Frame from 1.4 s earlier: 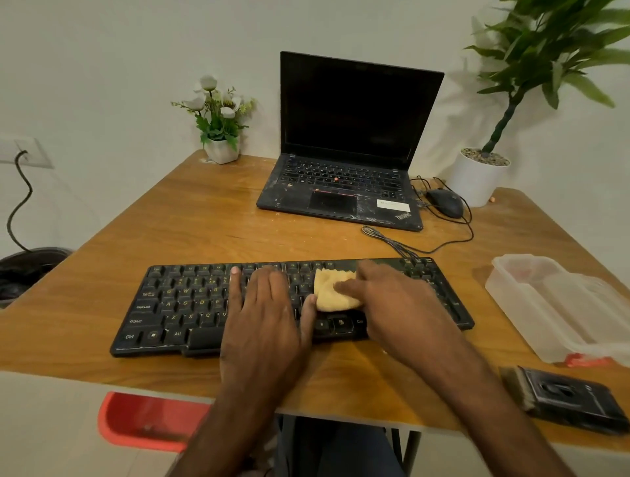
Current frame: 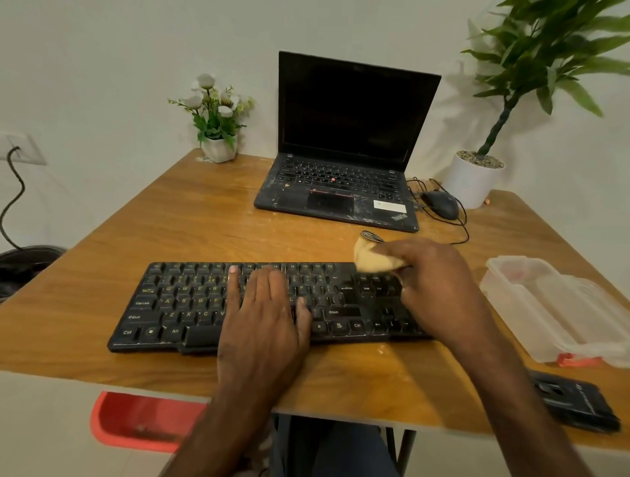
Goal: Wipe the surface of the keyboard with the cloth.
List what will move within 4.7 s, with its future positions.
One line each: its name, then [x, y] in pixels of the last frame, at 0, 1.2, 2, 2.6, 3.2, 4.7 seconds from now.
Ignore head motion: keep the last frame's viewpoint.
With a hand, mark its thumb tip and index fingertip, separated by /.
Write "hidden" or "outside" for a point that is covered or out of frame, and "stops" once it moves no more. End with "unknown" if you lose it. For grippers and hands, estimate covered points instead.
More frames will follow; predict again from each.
yellow cloth: [376, 257] [311, 300] [312, 303] [308, 277] [310, 263] [331, 250]
left hand: [299, 298]/[279, 291] [290, 298]/[286, 294] [284, 299]/[288, 294] [290, 304]/[291, 290] [288, 303]/[288, 289] [293, 299]/[288, 287]
right hand: [397, 272]/[370, 239] [317, 315]/[300, 276] [318, 320]/[292, 291] [322, 282]/[305, 257] [322, 265]/[309, 241] [335, 249]/[333, 235]

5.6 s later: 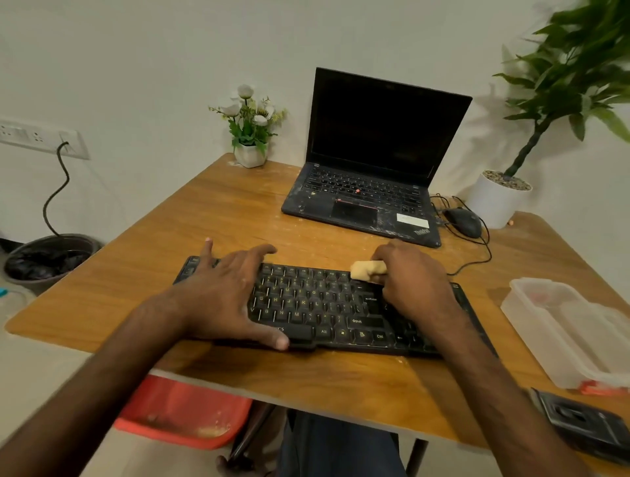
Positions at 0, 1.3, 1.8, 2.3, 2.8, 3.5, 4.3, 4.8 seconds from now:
yellow cloth: [367, 270] [310, 269] [301, 264] [278, 265] [302, 271] [276, 270] [296, 270] [262, 272]
left hand: [287, 341]/[275, 245] [212, 249]/[222, 267] [228, 258]/[222, 272] [234, 259]/[226, 270] [234, 260]/[220, 274] stops
right hand: [372, 274]/[370, 256] [306, 272]/[305, 256] [299, 267]/[301, 251] [273, 267]/[271, 250] [303, 272]/[292, 255] [280, 270]/[267, 253] [305, 271]/[288, 258] [270, 275]/[253, 254]

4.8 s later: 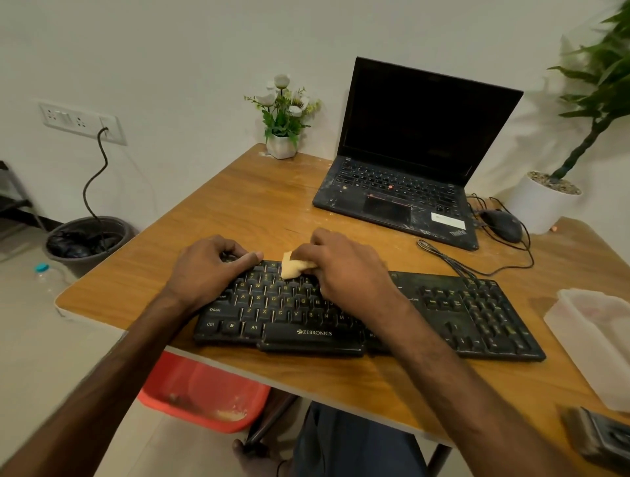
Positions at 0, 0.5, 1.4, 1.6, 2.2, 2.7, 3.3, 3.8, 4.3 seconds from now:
yellow cloth: [295, 266] [352, 272] [342, 272] [301, 310] [350, 281] [330, 287] [307, 286] [321, 275] [302, 284]
right hand: [304, 269]/[288, 246] [351, 276]/[344, 254] [348, 277]/[339, 248] [315, 326]/[290, 288] [361, 280]/[353, 256] [332, 291]/[326, 263] [307, 282]/[300, 258] [325, 275]/[321, 247] [302, 292]/[299, 265]

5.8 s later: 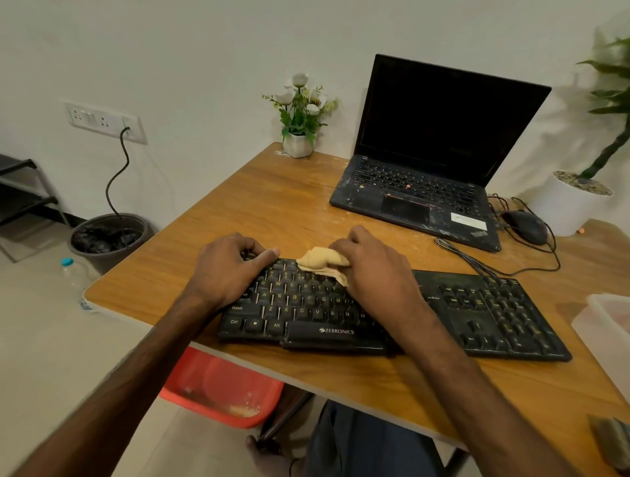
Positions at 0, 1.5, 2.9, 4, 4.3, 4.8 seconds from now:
yellow cloth: [324, 264] [351, 271] [280, 295] [308, 264] [258, 301] [270, 296]
left hand: [278, 248]/[269, 263] [278, 248]/[268, 262] [286, 351]/[276, 251] [282, 358]/[278, 239] [282, 357]/[274, 232] [284, 357]/[273, 233]
right hand: [334, 258]/[325, 234] [364, 279]/[357, 250] [302, 317]/[281, 290] [319, 270]/[309, 240] [279, 326]/[261, 299] [297, 302]/[269, 289]

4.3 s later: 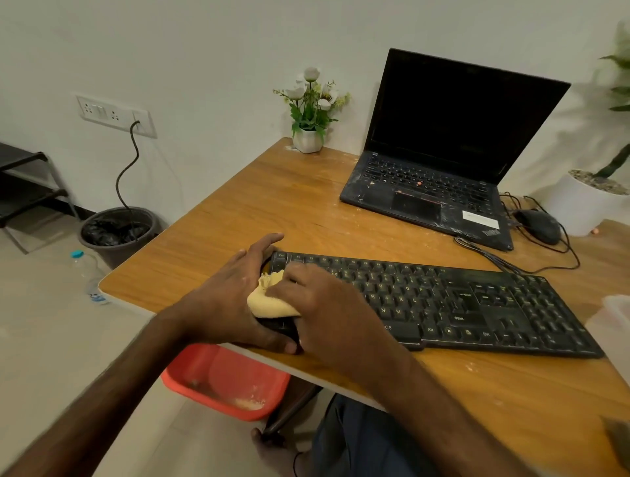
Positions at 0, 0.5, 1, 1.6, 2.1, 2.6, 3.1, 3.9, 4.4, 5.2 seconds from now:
yellow cloth: [271, 296] [283, 291] [275, 292] [275, 291] [270, 312] [277, 312] [283, 311] [303, 330] [392, 318] [380, 278]
right hand: [291, 321]/[274, 294] [310, 298]/[283, 285] [300, 295]/[270, 287] [297, 290]/[266, 281] [289, 321]/[267, 301] [300, 320]/[274, 303] [308, 325]/[282, 304] [304, 389]/[302, 338] [387, 369]/[388, 312] [385, 296]/[392, 263]

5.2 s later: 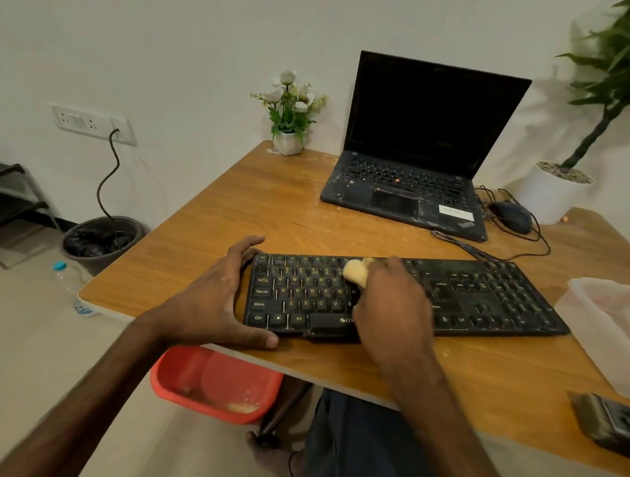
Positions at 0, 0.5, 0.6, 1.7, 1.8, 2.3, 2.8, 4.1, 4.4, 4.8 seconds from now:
yellow cloth: [357, 271] [331, 261] [306, 256] [255, 260] [260, 257] [275, 259] [271, 255] [437, 251] [347, 247] [280, 275]
left hand: [276, 348]/[268, 233] [279, 349]/[267, 232] [278, 351]/[265, 232] [277, 341]/[251, 218] [277, 342]/[254, 218] [277, 342]/[261, 224] [280, 338]/[263, 227] [280, 342]/[262, 232] stops
right hand: [362, 288]/[368, 257] [342, 273]/[343, 246] [310, 269]/[313, 242] [273, 260]/[248, 244] [277, 258]/[251, 241] [284, 262]/[266, 241] [285, 255]/[265, 233] [449, 265]/[446, 242] [356, 258]/[357, 235] [301, 288]/[272, 266]

